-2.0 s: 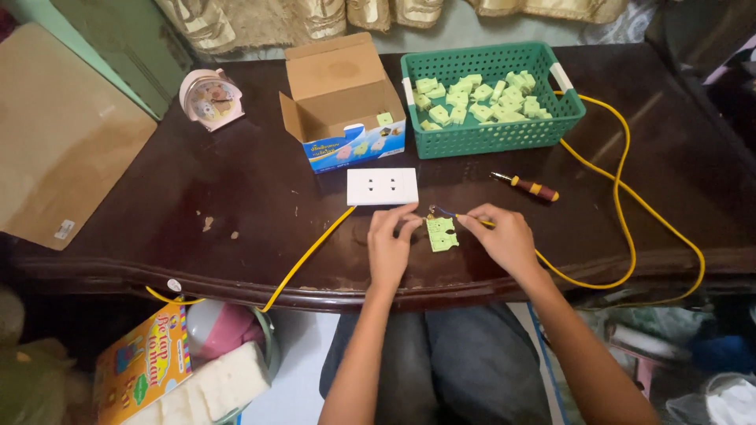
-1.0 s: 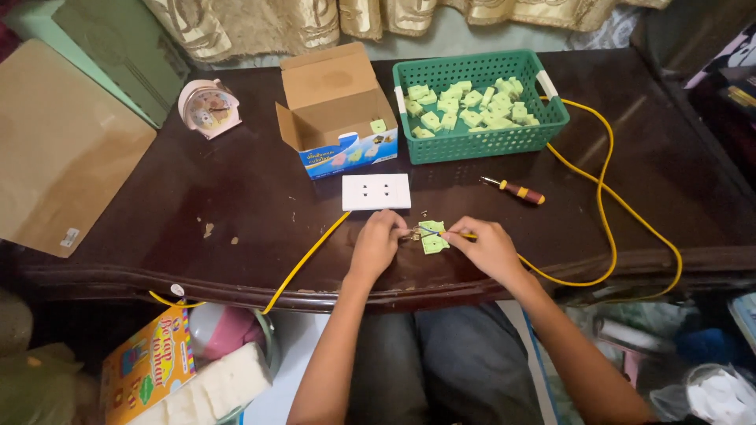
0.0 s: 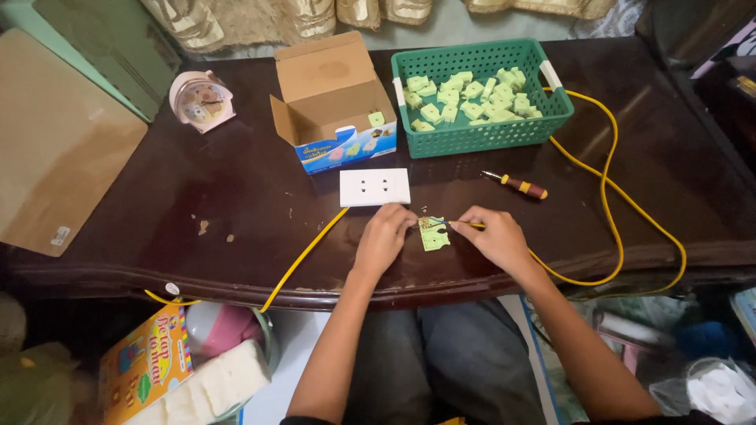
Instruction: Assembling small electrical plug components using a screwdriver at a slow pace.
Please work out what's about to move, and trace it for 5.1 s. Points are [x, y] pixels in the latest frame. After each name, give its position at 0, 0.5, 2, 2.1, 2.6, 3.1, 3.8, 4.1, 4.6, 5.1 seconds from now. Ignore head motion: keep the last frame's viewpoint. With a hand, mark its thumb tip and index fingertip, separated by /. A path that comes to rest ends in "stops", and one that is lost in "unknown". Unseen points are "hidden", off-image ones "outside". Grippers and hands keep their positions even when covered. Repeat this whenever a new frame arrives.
light green two-pin plug: [432, 224] [432, 225] [430, 225] [431, 224] [433, 223] [432, 224] [430, 229] [427, 230] [430, 223] [450, 203]
light green plug cover half: [435, 241] [435, 241] [435, 246] [433, 244] [433, 219] [432, 222] [430, 226] [427, 228] [429, 222] hidden
left hand: [414, 220]/[413, 223] [411, 227]/[416, 231] [431, 253]/[426, 250] [426, 251]/[428, 245] [432, 230]/[430, 219] [428, 235]/[430, 223] [430, 239]/[428, 223] [419, 232]/[422, 228] [423, 230]/[423, 210] [430, 232]/[423, 218]
right hand: [455, 228]/[458, 224] [454, 228]/[458, 225] [453, 229]/[458, 227] [454, 228]/[459, 227] [453, 229]/[458, 228] [452, 227]/[454, 218] [436, 233]/[433, 223] [429, 237]/[428, 225] [435, 230]/[437, 224] [450, 213]/[459, 208]

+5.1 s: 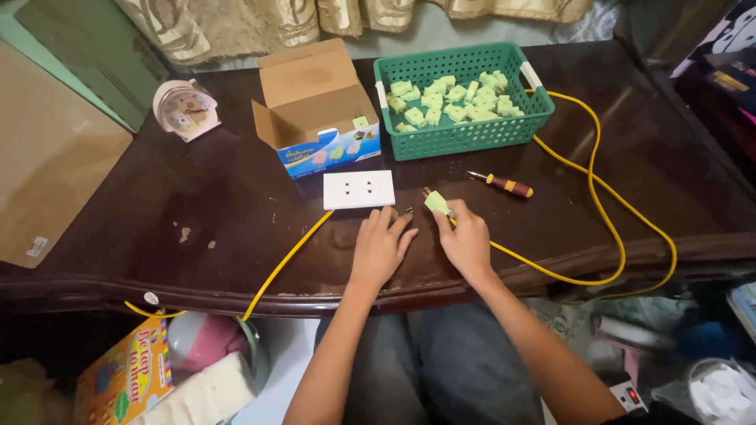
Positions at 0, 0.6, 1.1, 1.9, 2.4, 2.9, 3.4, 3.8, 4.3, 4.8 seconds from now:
light green two-pin plug: [437, 203] [440, 202] [419, 217] [415, 202] [399, 201] [385, 201] [387, 203] [392, 204] [384, 205] [376, 206]
yellow electrical cable: [591, 174] [590, 174] [588, 174] [581, 171] [579, 165] [573, 169] stops
left hand: [417, 233]/[410, 219] [422, 228]/[417, 222] [414, 221]/[405, 226] [422, 224]/[416, 205] [402, 213]/[398, 202] [389, 211]/[383, 203] [392, 212]/[385, 204] [396, 213]/[392, 205] [382, 210]/[384, 205] [370, 209]/[378, 208]
right hand: [438, 214]/[447, 209] [440, 213]/[447, 210] [425, 225]/[420, 224] [424, 215]/[419, 207] [404, 222]/[401, 203] [416, 211]/[418, 197] [413, 205]/[416, 203] [399, 209]/[402, 206] [400, 233]/[390, 207] [495, 184]/[499, 175]

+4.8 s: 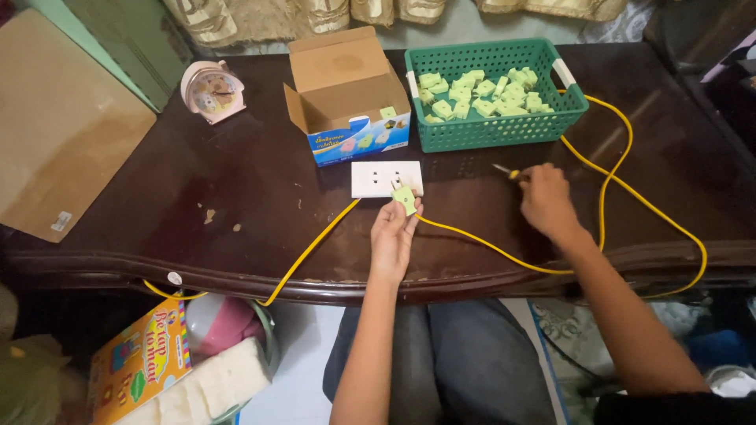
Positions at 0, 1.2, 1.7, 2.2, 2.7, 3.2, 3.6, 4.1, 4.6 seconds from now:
maroon and yellow screwdriver: [526, 177] [446, 213] [450, 215] [452, 214] [451, 217] [450, 220] [452, 222] [451, 226] [451, 230]
left hand: [398, 201]/[405, 201] [405, 206]/[407, 204] [411, 209]/[410, 203] stops
right hand: [522, 183]/[526, 174] [415, 222]/[434, 199] [436, 204]/[442, 216] [432, 211]/[445, 214] [427, 228]/[441, 216] [420, 236]/[440, 214] [432, 203]/[436, 212] [437, 202]/[447, 232] [437, 205]/[435, 232]

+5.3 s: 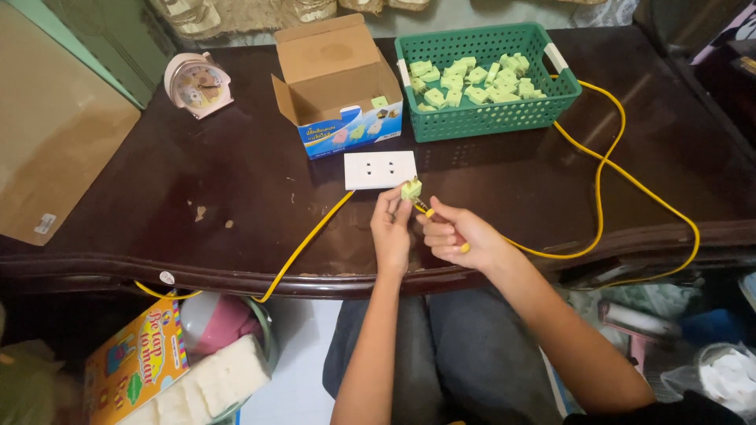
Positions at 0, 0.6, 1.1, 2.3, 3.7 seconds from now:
light green two-pin plug: [411, 189] [408, 187] [408, 193] [416, 160] [390, 159]
yellow electrical cable: [604, 159] [605, 158] [608, 155] [602, 141] [585, 135]
maroon and yellow screwdriver: [442, 226] [438, 220] [459, 230] [526, 169] [526, 169]
left hand: [407, 200]/[405, 185] [406, 199]/[403, 185] [405, 203]/[398, 188] [406, 183]/[358, 153] [393, 191]/[347, 162]
right hand: [429, 196]/[425, 221] [423, 199]/[425, 228] [440, 207]/[436, 228] [416, 158]/[418, 148] [381, 166]/[391, 151]

